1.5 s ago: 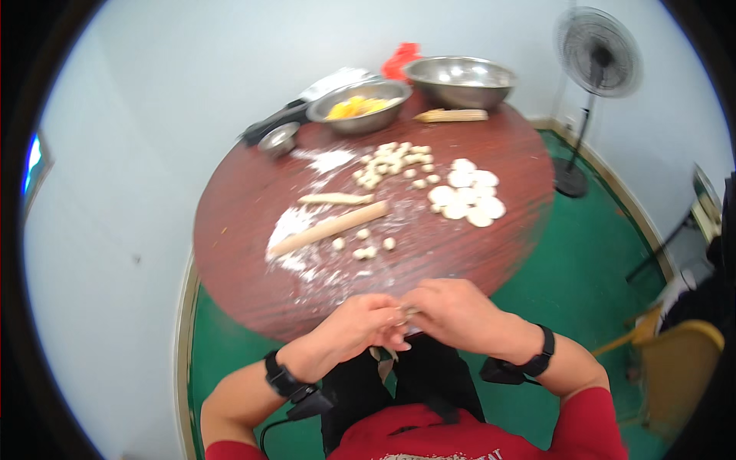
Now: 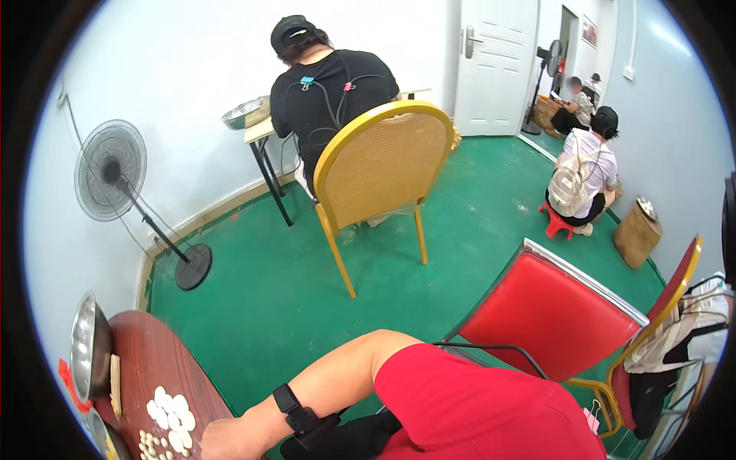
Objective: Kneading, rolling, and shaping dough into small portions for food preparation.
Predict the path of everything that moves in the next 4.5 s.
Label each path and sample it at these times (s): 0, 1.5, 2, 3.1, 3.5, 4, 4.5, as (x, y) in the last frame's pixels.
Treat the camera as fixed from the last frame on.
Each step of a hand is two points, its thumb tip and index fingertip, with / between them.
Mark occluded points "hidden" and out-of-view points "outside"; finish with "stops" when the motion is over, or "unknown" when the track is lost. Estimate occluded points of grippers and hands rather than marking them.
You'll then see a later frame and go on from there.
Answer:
left hand: outside (208, 449)/(211, 450) (213, 453)/(217, 456) (200, 455)/(210, 452) (198, 454)/(208, 449) (213, 458)/(220, 459) outside
right hand: outside (213, 458)/(205, 448) (220, 456)/(218, 449) (211, 456)/(209, 448) (207, 459)/(205, 449) outside/(217, 457) outside

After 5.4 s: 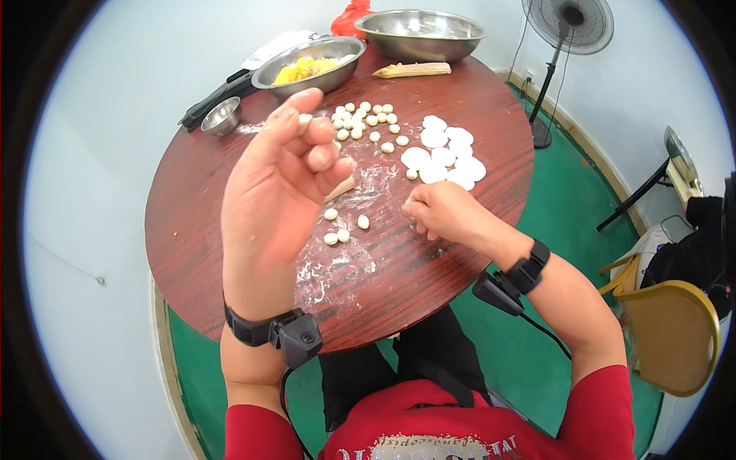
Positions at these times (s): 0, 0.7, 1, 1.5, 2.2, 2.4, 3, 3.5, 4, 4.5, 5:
small dough ball: (305, 120) (339, 108) (378, 125) hidden hidden hidden hidden (347, 116) (350, 140) (378, 134) (393, 155)
small dough ball: hidden (387, 196) (387, 196) (387, 196) (387, 196) (387, 196) (387, 196) (387, 196) (389, 171) (393, 138) hidden
left hand: (283, 110)/(313, 97) (326, 100)/(352, 85) (360, 116)/(387, 100) (349, 115)/(410, 103) (312, 134)/(369, 101) (355, 123)/(412, 110) (363, 144)/(408, 134) (343, 116)/(353, 102) (336, 115)/(353, 113) (357, 128)/(380, 130) (382, 130)/(399, 120)
right hand: (410, 212)/(415, 217) (397, 170)/(403, 172) (388, 75)/(391, 58) (297, 152)/(309, 94) (294, 214)/(300, 143) (315, 155)/(328, 104) (372, 125)/(390, 90) (409, 147)/(413, 142) (405, 189)/(405, 185) (398, 138)/(403, 138) (362, 114)/(369, 124)

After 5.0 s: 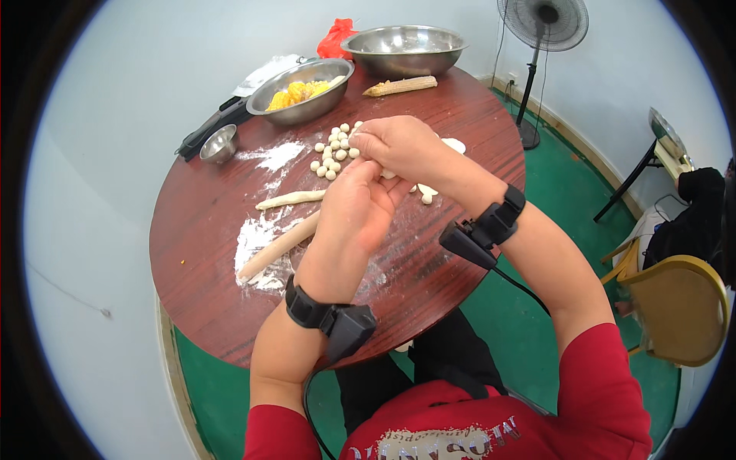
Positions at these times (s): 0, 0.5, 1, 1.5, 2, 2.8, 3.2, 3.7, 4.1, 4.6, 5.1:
wooden rolling pin: (293, 237) (293, 237) (293, 237) (293, 237) (293, 237) (293, 237) (293, 237) (293, 237) (293, 237) (287, 251) (386, 213)
left hand: (374, 150)/(389, 139) (331, 145)/(375, 124) (301, 154)/(360, 124) (342, 151)/(393, 133) (375, 174)/(425, 169) (325, 165)/(355, 166) (237, 235)/(263, 224) (197, 342)/(216, 323) (212, 330)/(234, 316) (278, 303)/(285, 290) (379, 261)/(357, 225)
right hand: (354, 137)/(361, 145) (309, 206)/(306, 148) (266, 240)/(259, 172) (299, 205)/(297, 154) (365, 183)/(371, 138) (451, 207)/(450, 184) (430, 211)/(426, 196) (346, 286)/(324, 255) (347, 244)/(336, 223) (320, 210)/(316, 203) (420, 193)/(420, 176)

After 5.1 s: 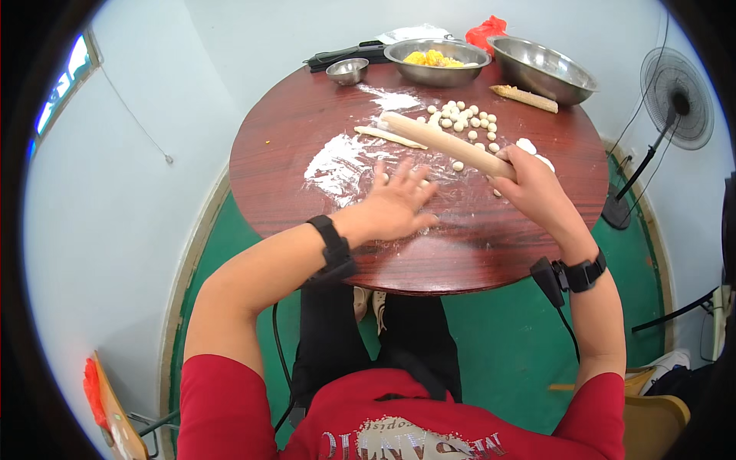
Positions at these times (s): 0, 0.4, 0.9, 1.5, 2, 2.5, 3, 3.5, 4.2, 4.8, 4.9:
wooden rolling pin: (453, 147) (481, 162) (491, 177) (507, 190) (497, 194) (496, 187) (493, 184) stops
small dough piece: hidden hidden hidden (364, 183) (362, 184) (380, 183) (361, 176) (377, 209) hidden hidden hidden
small dough ball: (384, 178) (356, 140) (354, 133) stops
small dough ball: hidden hidden hidden (372, 174) (372, 180) (391, 185) hidden hidden hidden hidden hidden
left hand: (433, 222)/(432, 185) (364, 177)/(350, 148) (379, 175)/(362, 147) (368, 201)/(367, 163) (356, 187)/(357, 166) (379, 183)/(376, 180) (359, 180)/(359, 175) (374, 218)/(376, 207) (420, 223)/(430, 180) (418, 219)/(422, 173) (416, 209)/(412, 166)
right hand: (495, 177)/(502, 166) (515, 207)/(517, 189) (507, 238)/(504, 232) (509, 220)/(501, 224) (501, 228)/(497, 227) stops

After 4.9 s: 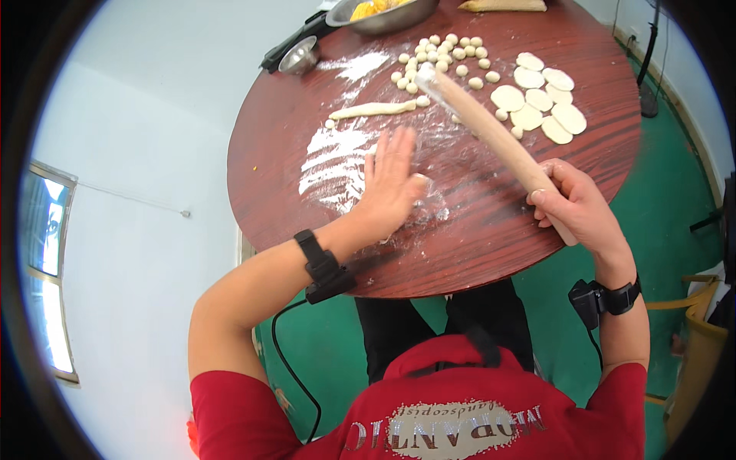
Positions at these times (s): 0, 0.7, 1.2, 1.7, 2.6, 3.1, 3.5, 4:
wooden rolling pin: (501, 143) (422, 206) (405, 206) (414, 215) (432, 213) (470, 185) (420, 214) (419, 193)
left hand: (427, 184)/(405, 134) (352, 179)/(341, 128) (378, 221)/(367, 171) (389, 258)/(369, 192) (375, 200)/(388, 186) (361, 211)/(363, 179) (369, 198)/(369, 156) (381, 164)/(374, 123)
right hand: (532, 190)/(529, 182) (460, 223)/(461, 200) (430, 228)/(415, 182) (428, 260)/(409, 199) (455, 209)/(446, 197) (510, 201)/(505, 174) (435, 227)/(437, 204) (417, 201)/(422, 146)

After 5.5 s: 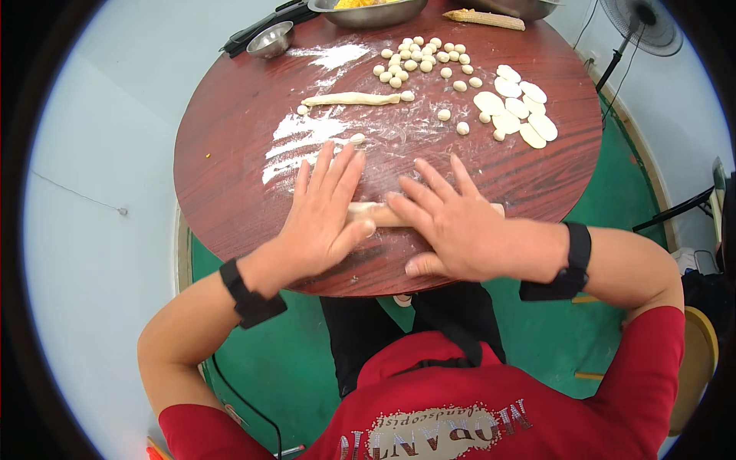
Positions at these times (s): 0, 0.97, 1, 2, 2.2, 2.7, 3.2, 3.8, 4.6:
wooden rolling pin: (400, 215) (408, 212) (408, 213) (424, 222) (434, 224) (464, 188) (429, 183) (398, 179) (401, 181)
left hand: (366, 220)/(354, 156) (351, 206)/(349, 206) (352, 207)/(350, 207) (373, 198)/(377, 199) (362, 179)/(367, 181) (332, 215)/(328, 193) (328, 220)/(327, 173) (371, 182)/(354, 127) (364, 182)/(347, 127)
right hand: (409, 263)/(395, 194) (423, 221)/(420, 204) (425, 221)/(421, 203) (457, 221)/(442, 205) (468, 225)/(449, 204) (502, 200)/(491, 168) (454, 194)/(444, 169) (405, 184)/(401, 135) (411, 193)/(406, 152)

